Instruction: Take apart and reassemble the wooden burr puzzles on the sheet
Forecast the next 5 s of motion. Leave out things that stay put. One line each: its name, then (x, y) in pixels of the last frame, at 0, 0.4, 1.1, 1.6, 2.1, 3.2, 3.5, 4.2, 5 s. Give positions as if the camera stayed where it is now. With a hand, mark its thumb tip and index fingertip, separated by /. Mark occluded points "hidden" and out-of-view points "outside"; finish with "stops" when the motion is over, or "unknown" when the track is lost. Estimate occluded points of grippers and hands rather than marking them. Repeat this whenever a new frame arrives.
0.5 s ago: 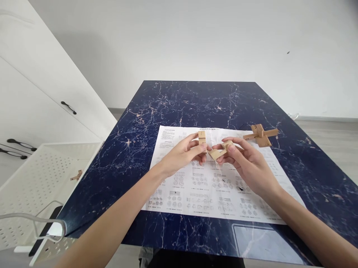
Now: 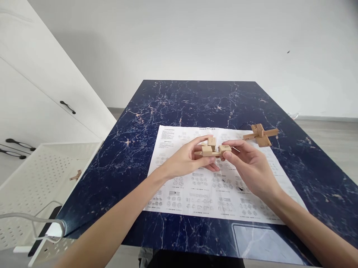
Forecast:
light wooden burr puzzle, partly assembled: (210, 144) (214, 150) (214, 159) (214, 155) (213, 150) (197, 136) (204, 138) (206, 142) (208, 144)
notched light wooden puzzle piece: (218, 152) (219, 151) (223, 156) hidden hidden (223, 149) (229, 148) (224, 148) (237, 149)
left hand: (219, 161)/(219, 138) (223, 166)/(222, 143) (219, 155)/(219, 150) (230, 177)/(222, 148) (225, 166)/(214, 143) (211, 144)/(201, 132) (218, 151)/(206, 132) (220, 155)/(208, 138) (221, 157)/(214, 140)
right hand: (224, 152)/(223, 146) (222, 152)/(224, 148) (223, 157)/(221, 157) (225, 152)/(226, 159) (225, 150)/(221, 154) (223, 147)/(214, 145) (226, 145)/(218, 145) (228, 146)/(220, 149) (235, 140)/(238, 154)

